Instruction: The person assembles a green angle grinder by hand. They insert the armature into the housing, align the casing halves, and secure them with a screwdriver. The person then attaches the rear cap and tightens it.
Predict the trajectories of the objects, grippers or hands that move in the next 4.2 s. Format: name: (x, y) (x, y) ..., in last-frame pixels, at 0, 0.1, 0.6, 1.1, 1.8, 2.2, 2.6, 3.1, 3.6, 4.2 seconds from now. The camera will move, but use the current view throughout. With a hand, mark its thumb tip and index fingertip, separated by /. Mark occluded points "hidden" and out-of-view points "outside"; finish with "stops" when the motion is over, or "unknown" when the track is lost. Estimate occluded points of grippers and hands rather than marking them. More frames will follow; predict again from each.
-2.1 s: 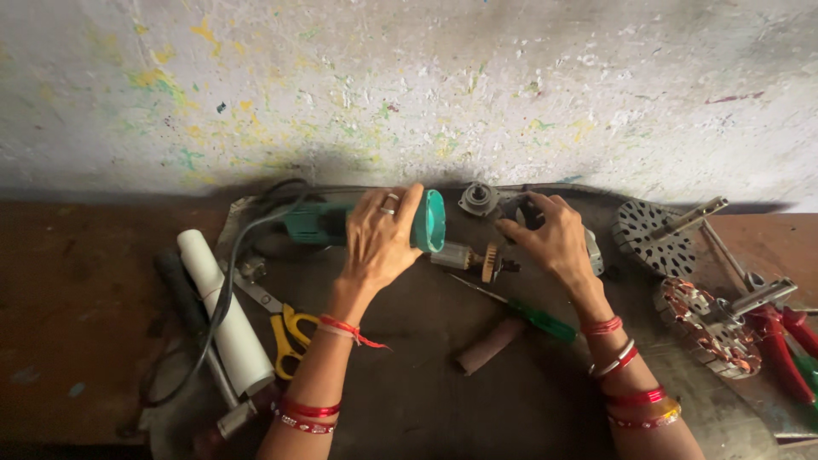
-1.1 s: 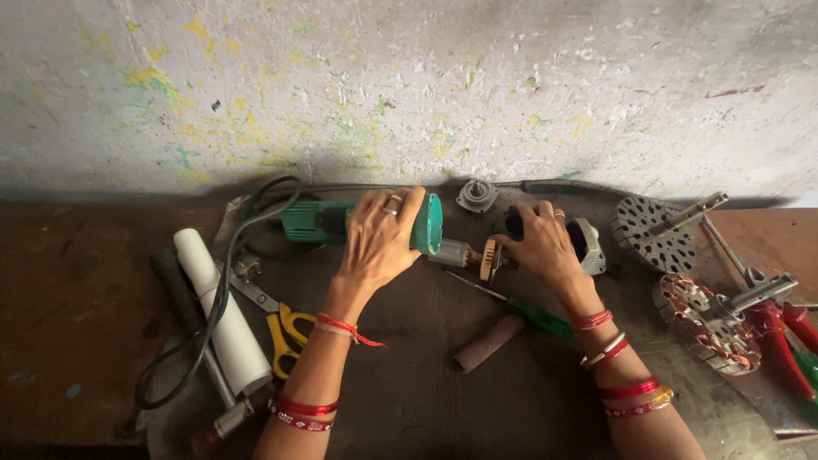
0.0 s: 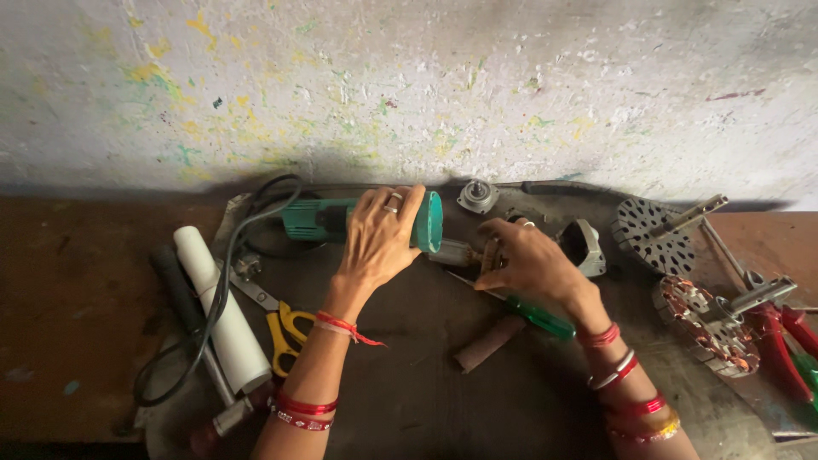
metal armature with fan: (468, 256) (467, 256) (497, 246) (497, 231) (462, 231) (458, 234) (458, 236) (460, 227) stops
right hand: (478, 284)/(480, 224) (478, 283)/(477, 234) (513, 269)/(517, 245) (524, 261)/(523, 229) (471, 254)/(476, 220) (469, 259)/(475, 218) (470, 266)/(470, 213) (467, 254)/(474, 208) (468, 255)/(476, 210) (482, 253)/(482, 208)

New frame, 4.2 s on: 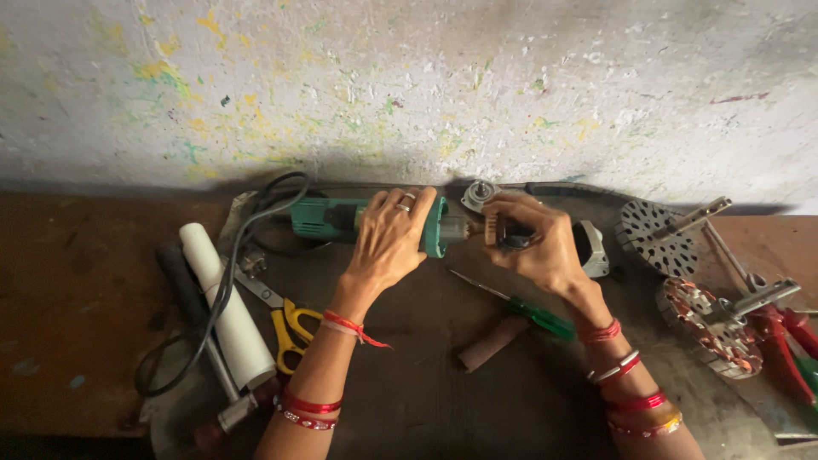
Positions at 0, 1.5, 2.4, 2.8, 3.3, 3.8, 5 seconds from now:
metal armature with fan: (467, 229) (453, 239) (461, 237) (458, 227) (465, 234) (465, 236) hidden
black plastic ring cap: (531, 226) (531, 226) (531, 226) (531, 226) (531, 226) (518, 229) (475, 231)
left hand: (426, 245)/(432, 188) (426, 252)/(441, 199) (441, 250)/(442, 200) (451, 238)/(439, 185) (444, 249)/(448, 196) (439, 256)/(446, 197) (437, 257)/(444, 193)
right hand: (488, 254)/(489, 209) (473, 261)/(474, 227) (460, 261)/(462, 223) (458, 254)/(459, 215) (509, 226)/(528, 191) (503, 249)/(533, 195) (468, 262)/(471, 208)

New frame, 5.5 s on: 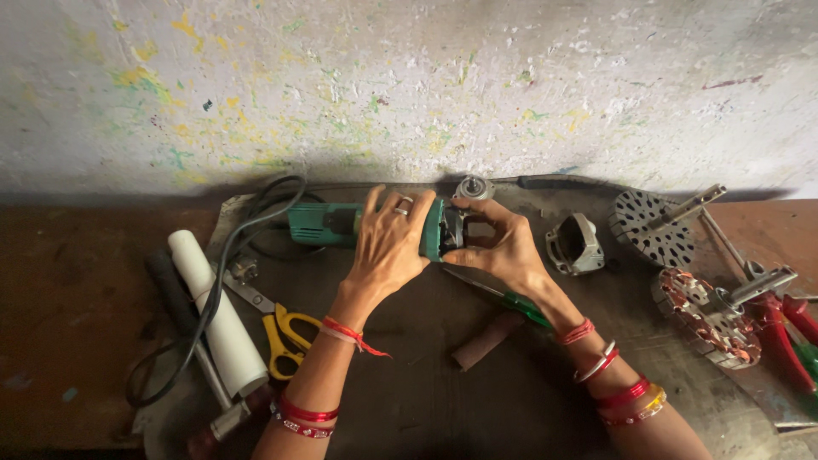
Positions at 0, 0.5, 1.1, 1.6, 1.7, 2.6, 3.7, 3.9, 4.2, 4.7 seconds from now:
black plastic ring cap: (454, 229) (454, 229) (455, 228) (452, 233) (453, 234) (454, 236) (453, 239) (452, 238) (451, 240) (438, 246)
left hand: (428, 255)/(431, 190) (430, 251)/(431, 192) (430, 248)/(430, 190) (432, 239)/(428, 191) (431, 240)/(429, 192) (435, 246)/(429, 192) (437, 244)/(431, 198) (434, 242)/(430, 195) (434, 243)/(432, 193) (410, 247)/(423, 196)
right hand: (448, 259)/(454, 203) (445, 262)/(451, 205) (447, 264)/(451, 200) (458, 268)/(449, 205) (456, 268)/(446, 205) (455, 264)/(453, 206) (448, 272)/(448, 211) (447, 272)/(451, 208) (446, 275)/(447, 213) (431, 276)/(438, 214)

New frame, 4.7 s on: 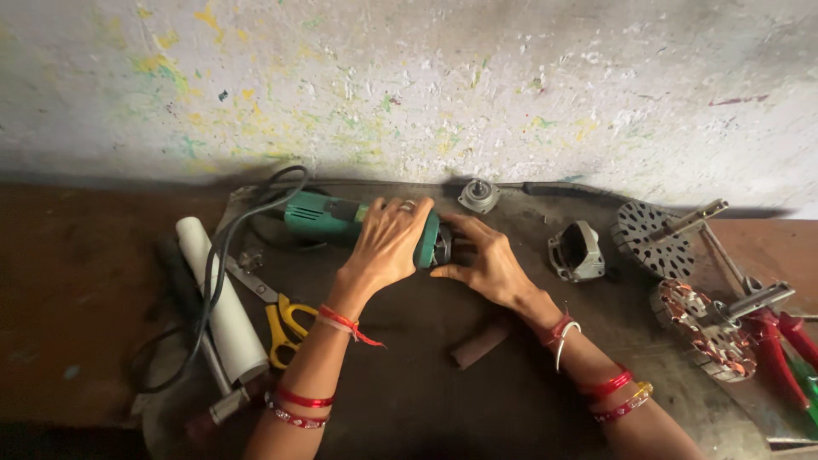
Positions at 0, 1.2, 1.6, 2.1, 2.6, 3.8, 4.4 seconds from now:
black plastic ring cap: (442, 245) (460, 231) (454, 230) (456, 230) stops
left hand: (414, 247)/(428, 196) (432, 225)/(420, 199) (427, 262)/(423, 204) (406, 238)/(423, 202) (423, 252)/(432, 198) (428, 258)/(438, 202) (424, 261)/(436, 202)
right hand: (434, 276)/(442, 214) (460, 225)/(455, 205) (456, 221)/(447, 200) (454, 234)/(449, 198) (457, 237)/(451, 201) (459, 241)/(452, 205) (454, 255)/(453, 205)

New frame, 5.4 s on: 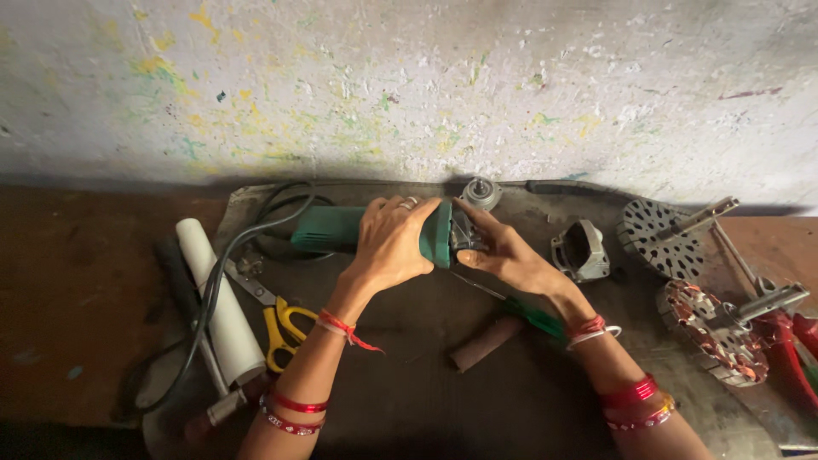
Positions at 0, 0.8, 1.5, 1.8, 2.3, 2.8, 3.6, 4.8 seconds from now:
green angle grinder housing: (371, 233) (368, 232) (365, 233) (368, 234) (369, 233) (361, 247) (378, 232) (374, 234)
black plastic ring cap: (464, 235) (460, 239) (457, 242) (459, 243) (459, 241) (452, 253) (468, 235) (468, 232)
left hand: (424, 259)/(436, 200) (419, 254)/(431, 203) (418, 265)/(426, 209) (423, 267)/(429, 207) (421, 266)/(426, 209) (411, 283)/(416, 238) (451, 270)/(442, 201) (449, 269)/(440, 205)
right hand: (459, 260)/(454, 203) (451, 270)/(457, 199) (457, 268)/(457, 213) (454, 268)/(454, 214) (459, 252)/(454, 224) (452, 286)/(444, 238) (464, 262)/(462, 215) (463, 254)/(470, 214)

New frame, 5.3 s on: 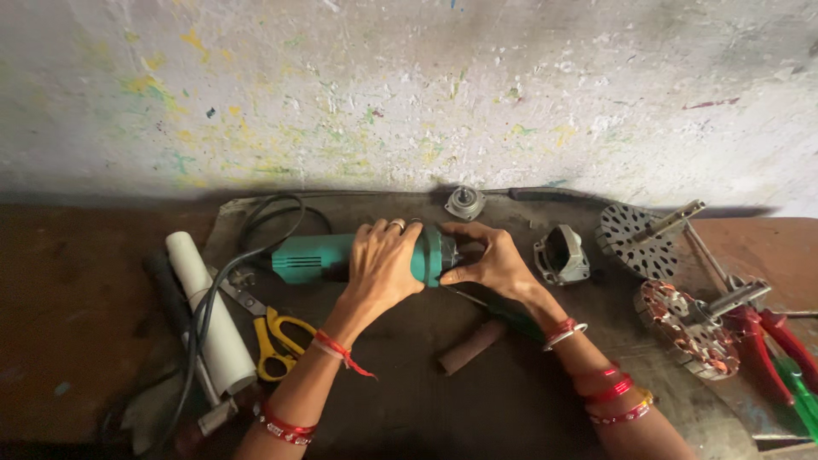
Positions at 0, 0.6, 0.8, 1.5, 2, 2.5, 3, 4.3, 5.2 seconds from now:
green angle grinder housing: (358, 257) (356, 254) (356, 253) (359, 249) (359, 246) (358, 246) (360, 243) (357, 240) (368, 245)
black plastic ring cap: (449, 253) (447, 249) (448, 250) (448, 252) (448, 253) (450, 252) (468, 238) (477, 232) (461, 242)
left hand: (416, 283)/(416, 226) (435, 288)/(420, 222) (433, 285)/(422, 221) (435, 288)/(429, 221) (433, 283)/(427, 221) (428, 282)/(426, 217) (423, 284)/(424, 216) (419, 263)/(412, 209) (426, 252)/(419, 214)
right hand: (442, 282)/(442, 225) (446, 279)/(440, 226) (443, 283)/(441, 230) (440, 283)/(439, 232) (438, 288)/(440, 230) (440, 290)/(443, 226) (469, 267)/(466, 211) (470, 245)/(473, 213) (445, 253)/(451, 226)

